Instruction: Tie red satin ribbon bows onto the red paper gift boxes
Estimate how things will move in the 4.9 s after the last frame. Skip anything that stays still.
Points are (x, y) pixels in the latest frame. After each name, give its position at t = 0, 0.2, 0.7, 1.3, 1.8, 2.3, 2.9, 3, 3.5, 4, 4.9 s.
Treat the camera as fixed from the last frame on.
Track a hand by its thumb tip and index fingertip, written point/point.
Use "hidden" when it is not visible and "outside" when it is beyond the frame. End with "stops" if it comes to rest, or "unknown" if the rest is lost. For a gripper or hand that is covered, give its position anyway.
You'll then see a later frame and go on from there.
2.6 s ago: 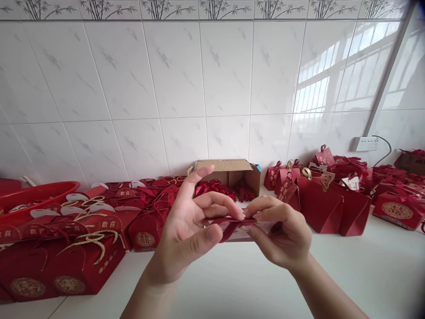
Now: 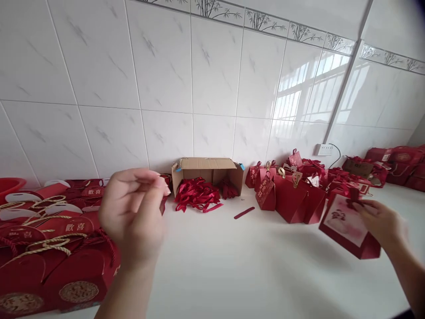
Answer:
red tapered gift box with pink card: (349, 226) (362, 224) (353, 228) stops
red satin ribbon: hidden hidden (214, 207) (217, 237) (218, 262) (230, 251) (243, 281) (249, 288) (249, 287) (249, 286) (256, 258)
red gift box with rope handles: (83, 276) (83, 276) (83, 276) (83, 276) (83, 276) (83, 276) (187, 271) (215, 271) (224, 248) (216, 255) (212, 257)
left hand: (163, 182)/(156, 179) (157, 182)/(147, 178) (213, 224)/(217, 215) (217, 264)/(224, 253) (215, 265)/(214, 273) (168, 239)/(165, 238) (177, 295)/(181, 267) (199, 292)/(213, 265) (215, 252)/(210, 234) (202, 244)/(206, 221) (215, 245)/(218, 236)
right hand: (351, 206)/(357, 206) (357, 214)/(377, 216) unknown

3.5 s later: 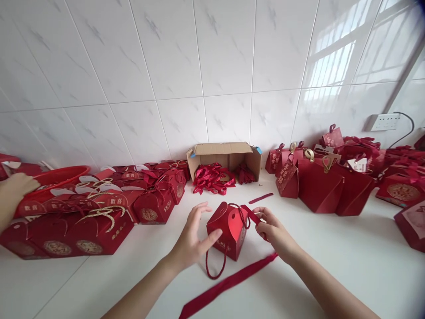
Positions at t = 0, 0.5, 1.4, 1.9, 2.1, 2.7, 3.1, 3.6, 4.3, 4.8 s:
red satin ribbon: (252, 269) (254, 268) (253, 246) (252, 244) (252, 244) (250, 246) (251, 245) (236, 234) (243, 231) (246, 233)
red gift box with rope handles: (227, 231) (220, 236) (214, 238) (214, 235) (214, 236) (213, 236) (212, 236) (213, 233) (221, 229) (223, 233)
left hand: (217, 233)/(215, 217) (208, 225)/(213, 204) (217, 228)/(222, 219) (216, 222)/(213, 223) (217, 221)/(218, 224) (218, 216)/(219, 222) (219, 213)/(220, 217) (209, 212)/(208, 203) (210, 205)/(213, 199) (213, 208)/(214, 203)
right hand: (258, 230)/(253, 216) (259, 208)/(264, 204) (239, 207)/(236, 211) (239, 215)/(236, 220) (237, 216)/(234, 221) (231, 215)/(226, 219) (227, 219)/(223, 202) (228, 188)/(231, 193) (230, 191)/(233, 197) (219, 209)/(226, 214)

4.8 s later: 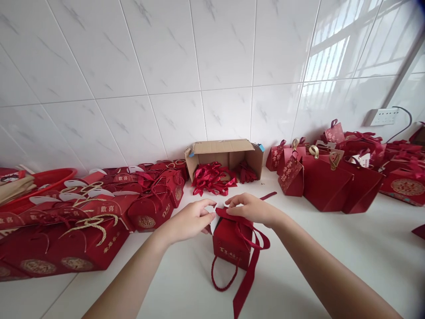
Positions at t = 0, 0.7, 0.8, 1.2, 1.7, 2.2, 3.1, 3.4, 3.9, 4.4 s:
red satin ribbon: (258, 239) (207, 209) (207, 216) (248, 232) (251, 234) (258, 234) (243, 227) (244, 226) (245, 227) (250, 226)
red gift box with rope handles: (232, 239) (235, 239) (235, 239) (234, 248) (241, 253) (236, 251) (228, 279) stops
left hand: (219, 212)/(219, 205) (142, 172)/(141, 166) (158, 175)/(157, 168) (226, 220)/(216, 229) (194, 231)/(193, 235) (213, 248)/(211, 228) (193, 232)/(188, 234) (191, 235)/(186, 235) (181, 231)/(176, 232) (190, 193)/(191, 190)
right hand: (226, 213)/(233, 218) (252, 205)/(254, 205) (259, 219)/(259, 216) (257, 232)/(255, 225) (271, 226)/(271, 224) (268, 227)/(251, 235) (256, 221)/(255, 222) (262, 219)/(264, 221) (274, 216)/(272, 217) (267, 184)/(258, 178)

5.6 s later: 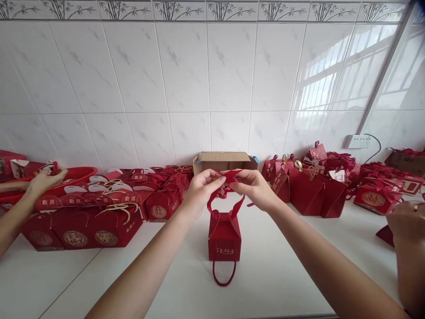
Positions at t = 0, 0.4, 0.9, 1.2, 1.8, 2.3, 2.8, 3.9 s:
red satin ribbon: (228, 179) (222, 193) (226, 191) (227, 224) (225, 224) (228, 224) (236, 216) (224, 217)
left hand: (226, 178)/(224, 180) (221, 185)/(220, 180) (206, 184)/(205, 183) (174, 225)/(177, 224) (220, 222)/(212, 221) (214, 221)/(203, 230) (229, 216)/(225, 207) (215, 216)/(217, 209)
right hand: (227, 181)/(221, 176) (231, 189)/(223, 193) (254, 186)/(247, 185) (281, 225)/(280, 229) (232, 218)/(243, 226) (245, 219)/(255, 232) (240, 212)/(239, 223) (228, 216)/(227, 222)

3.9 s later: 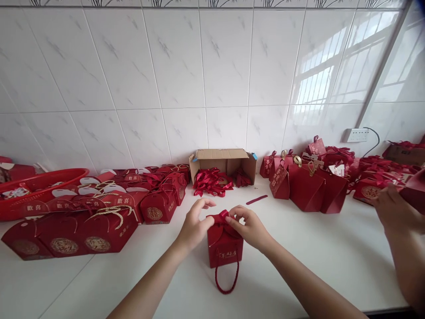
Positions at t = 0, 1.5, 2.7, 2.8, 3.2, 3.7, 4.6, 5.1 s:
red satin ribbon: (222, 218) (226, 216) (225, 229) (225, 232) (228, 235) (225, 238) (222, 240) (221, 234)
red gift box with rope handles: (225, 242) (224, 245) (221, 253) (223, 255) (226, 260) (226, 260) (229, 259) (228, 256)
left hand: (212, 217)/(215, 210) (223, 220)/(222, 221) (224, 229)/(226, 227) (223, 228)/(226, 228) (222, 230)/(226, 232) (222, 234)/(225, 235) (220, 239)/(220, 237) (224, 233)/(214, 232)
right hand: (226, 217)/(225, 224) (225, 214)/(234, 213) (230, 221)/(227, 233) (236, 220)/(232, 227) (239, 240)/(238, 231) (233, 230)/(223, 222) (239, 238)/(221, 249) (239, 237)/(223, 250)

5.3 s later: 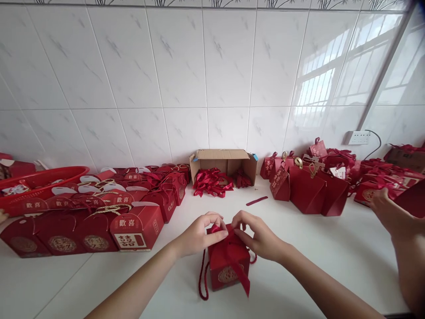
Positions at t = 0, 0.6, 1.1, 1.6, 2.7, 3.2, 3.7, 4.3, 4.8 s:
red satin ribbon: (226, 234) (227, 235) (230, 233) (230, 236) (277, 226) (332, 199) (341, 199) stops
red gift box with rope handles: (228, 261) (228, 258) (227, 259) (227, 261) (278, 240) (329, 209) (337, 209) stops
red gift box with white double-happiness panel: (136, 227) (136, 227) (136, 227) (136, 227) (136, 227) (143, 223) (178, 220) (219, 216) (219, 207)
left hand: (227, 234)/(217, 234) (232, 231)/(217, 234) (229, 236)/(225, 232) (231, 237)/(217, 236) (164, 219)/(153, 210) (144, 223)/(124, 212) unknown
right hand: (239, 231)/(231, 234) (237, 221)/(246, 219) (239, 218)/(240, 225) (237, 220)/(244, 231) (285, 242)/(299, 209) (319, 201)/(368, 202) (277, 192)/(290, 177) (231, 196)/(225, 185) (230, 172)/(228, 174)

